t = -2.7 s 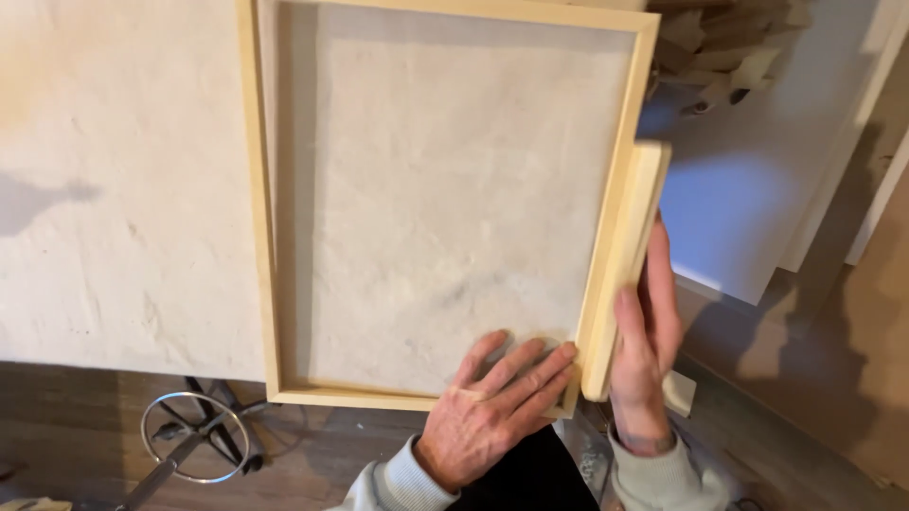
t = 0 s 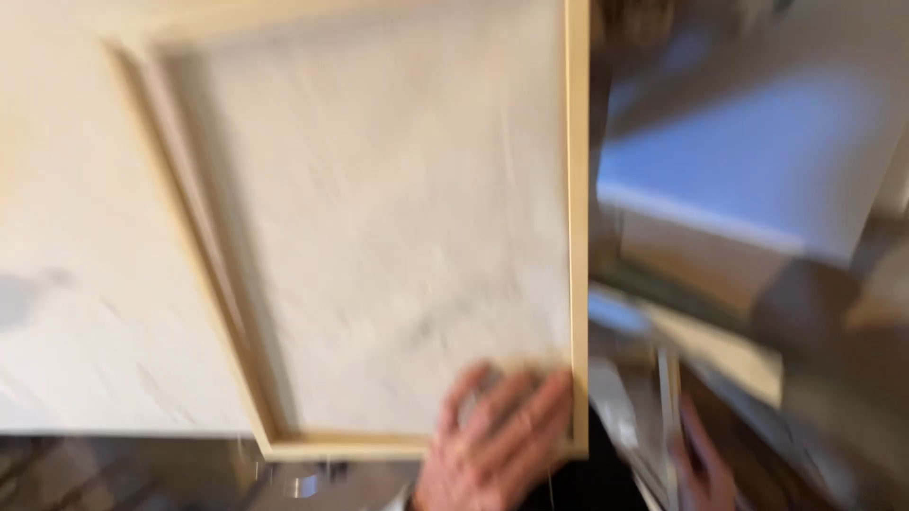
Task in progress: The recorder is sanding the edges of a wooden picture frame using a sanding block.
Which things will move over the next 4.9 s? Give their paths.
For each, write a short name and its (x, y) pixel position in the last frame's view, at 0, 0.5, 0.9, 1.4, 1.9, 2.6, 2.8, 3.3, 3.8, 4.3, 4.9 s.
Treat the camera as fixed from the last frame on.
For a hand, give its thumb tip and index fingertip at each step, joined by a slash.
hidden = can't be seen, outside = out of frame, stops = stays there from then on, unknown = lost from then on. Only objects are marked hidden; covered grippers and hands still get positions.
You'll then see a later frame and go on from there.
long yellow sanding block: (669, 419) (673, 401) (697, 431) (703, 437) (705, 440) (718, 443) (711, 433) (714, 421) (688, 419) (605, 250) (598, 352)
light wooden picture frame: (391, 234) (430, 248) (430, 248) (430, 248) (430, 248) (430, 248) (430, 248) (430, 248) (430, 248) (421, 233) (414, 199)
left hand: (554, 449)/(564, 399) (554, 438)/(559, 418) unknown
right hand: (685, 459)/(699, 427) (675, 425)/(689, 393) (697, 440)/(712, 405) (702, 437)/(722, 400) (701, 438)/(723, 399) (713, 441)/(739, 401) (707, 434)/(731, 394) (710, 424)/(734, 385) (688, 430)/(710, 391) (589, 293)/(622, 226) (600, 373)/(618, 310)

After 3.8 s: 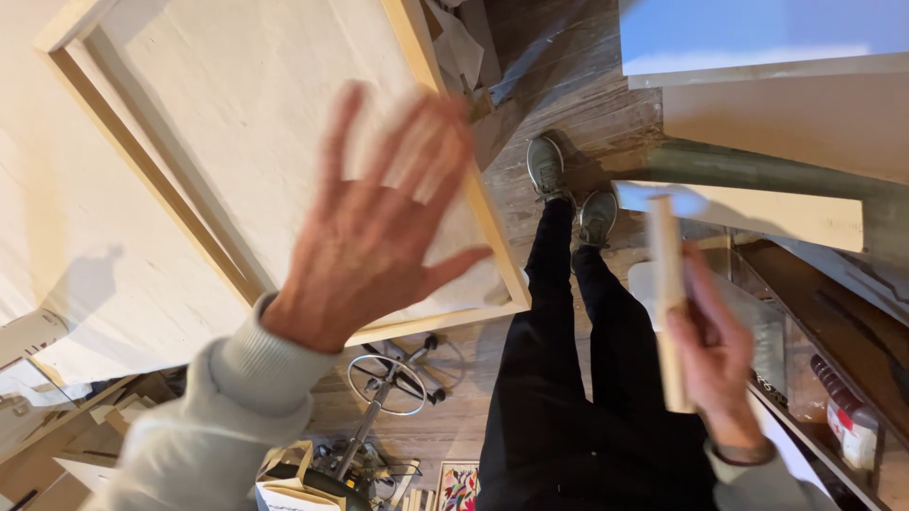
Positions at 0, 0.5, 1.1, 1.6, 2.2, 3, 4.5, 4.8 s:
long yellow sanding block: (670, 302) (470, 133) (498, 233) (524, 297) (496, 104) (493, 160) (473, 198) outside
light wooden picture frame: (284, 135) (293, 151) (273, 122) (266, 181) (258, 223) (242, 143) (289, 180) (281, 184)
left hand: (506, 282)/(474, 170) (513, 315)/(479, 234) (509, 308)/(469, 229) (495, 320)/(459, 237) (485, 330)/(454, 240) (483, 324)/(456, 243) (509, 347)/(479, 283) (512, 362)/(489, 279)
right hand: (673, 314)/(690, 269) (474, 179)/(474, 105) (509, 253)/(504, 189) (524, 284)/(528, 224) (514, 170)/(537, 103) (491, 176)/(499, 96) (493, 226)/(485, 155) outside

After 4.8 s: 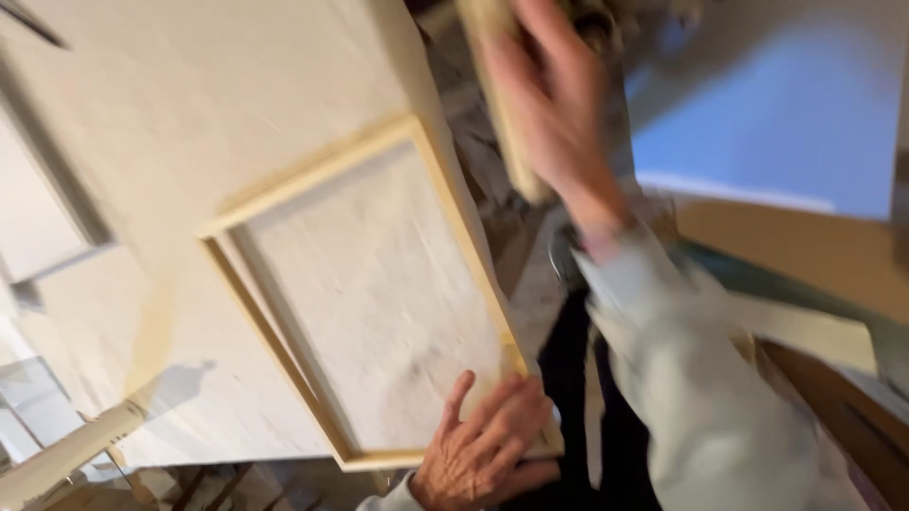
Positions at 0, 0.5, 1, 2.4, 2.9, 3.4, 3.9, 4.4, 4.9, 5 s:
long yellow sanding block: (500, 85) (682, 377) (686, 379) (505, 270) (511, 223) (481, 160) (462, 99) (470, 123) (484, 177) (503, 276)
light wooden picture frame: (381, 312) (409, 315) (409, 315) (395, 292) (365, 299) (371, 279) (376, 279) (367, 277) (358, 275) (365, 281)
left hand: (552, 459)/(534, 392) (466, 237)/(450, 155) (487, 315)/(470, 226) (535, 414)/(518, 360) (525, 416)/(511, 354) (527, 421)/(518, 348) (521, 426)/(520, 354) (511, 411)/(514, 353) (510, 417)/(507, 349) (510, 418)/(508, 348)
right hand: (501, 75)/(506, 2) (691, 385)/(705, 337) (693, 389)/(707, 346) (520, 306)/(525, 261) (510, 241)/(518, 180) (491, 180)/(490, 117) (485, 146)/(484, 82) (480, 166)/(486, 95) (494, 213)/(498, 156) (504, 263)/(506, 204)

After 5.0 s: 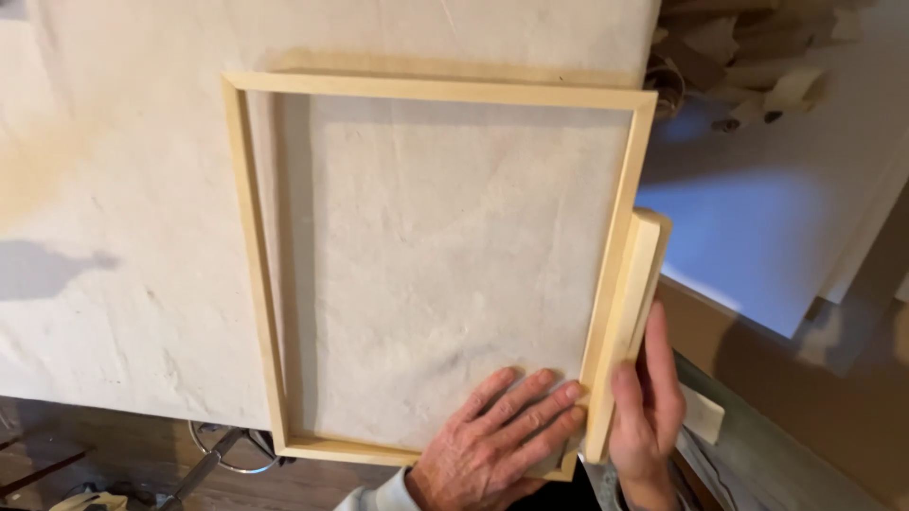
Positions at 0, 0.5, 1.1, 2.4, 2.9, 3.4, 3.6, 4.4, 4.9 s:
long yellow sanding block: (625, 334) (596, 389) (636, 296) (620, 365) (762, 298) (665, 455) (658, 459) (664, 462) (652, 440)
light wooden picture frame: (433, 277) (436, 266) (451, 283) (442, 304) (586, 356) stops
left hand: (537, 477)/(575, 405) (544, 484)/(569, 400) (551, 494)/(576, 408) (519, 461)/(539, 418) (566, 468)/(599, 367) (590, 269)/(619, 150) (595, 249)/(634, 125) (608, 378)/(628, 261) outside/(582, 465)
right hand: (628, 318)/(664, 256) (579, 429)/(599, 387) (635, 314)/(666, 251) (621, 382)/(645, 316) (752, 334)/(801, 287) (669, 465)/(689, 425) (666, 469)/(684, 429) (668, 472)/(685, 431) (654, 451)/(674, 414)

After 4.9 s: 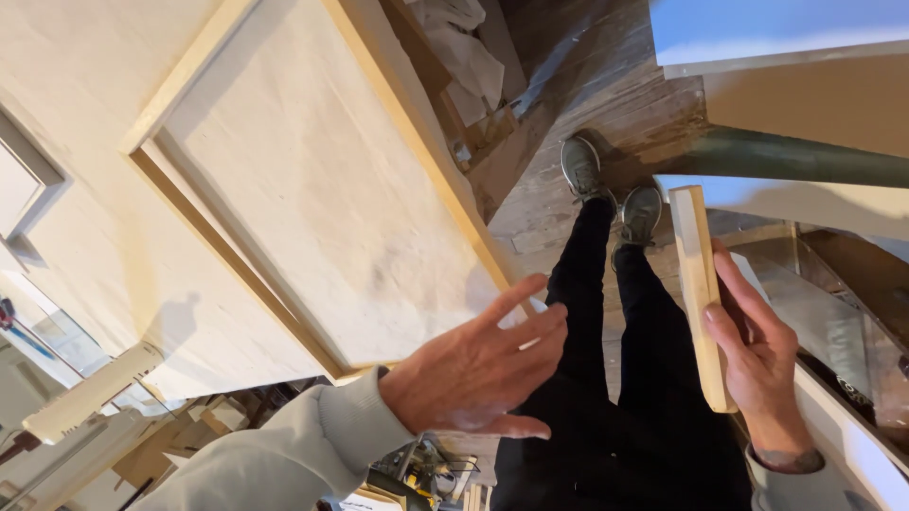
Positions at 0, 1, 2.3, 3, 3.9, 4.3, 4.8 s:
long yellow sanding block: (702, 298) (541, 259) (533, 300) (489, 162) (518, 185) (539, 209) (546, 214)
light wooden picture frame: (330, 192) (309, 218) (292, 238) (274, 225) (299, 212) (347, 202) (340, 184)
left hand: (559, 447)/(544, 338) (534, 343)/(496, 280) (501, 324)/(479, 258) (509, 337)/(484, 262) (542, 371)/(520, 262) (549, 334)/(538, 265) (527, 321)/(540, 266)
right hand: (710, 310)/(725, 258) (557, 291)/(557, 225) (534, 299)/(540, 231) (499, 194)/(487, 130) (511, 186)/(516, 102) (543, 211)/(533, 144) (553, 235)/(547, 181)

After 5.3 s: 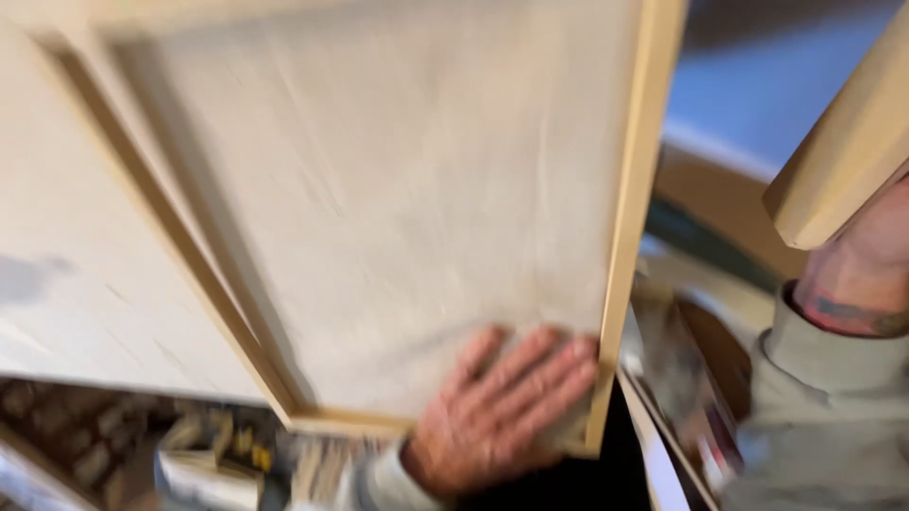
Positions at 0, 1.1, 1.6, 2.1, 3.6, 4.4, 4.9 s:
long yellow sanding block: (845, 135) (833, 431) (781, 437) (664, 440) (672, 362) (665, 356) (683, 362)
light wooden picture frame: (398, 220) (592, 476) (435, 297) (422, 302) (436, 316) (427, 314) (440, 312)
left hand: (555, 450)/(585, 364) outside (488, 489)/(502, 464) (471, 473)/(491, 453) (572, 447)/(613, 416) (580, 450)/(612, 417) (585, 447)/(620, 416)
right hand: (902, 94)/outside (852, 452)/(895, 401) (790, 459)/(833, 412) (670, 466)/(702, 416) (668, 377)/(718, 317) (659, 399)/(706, 350) (682, 385)/(729, 337)

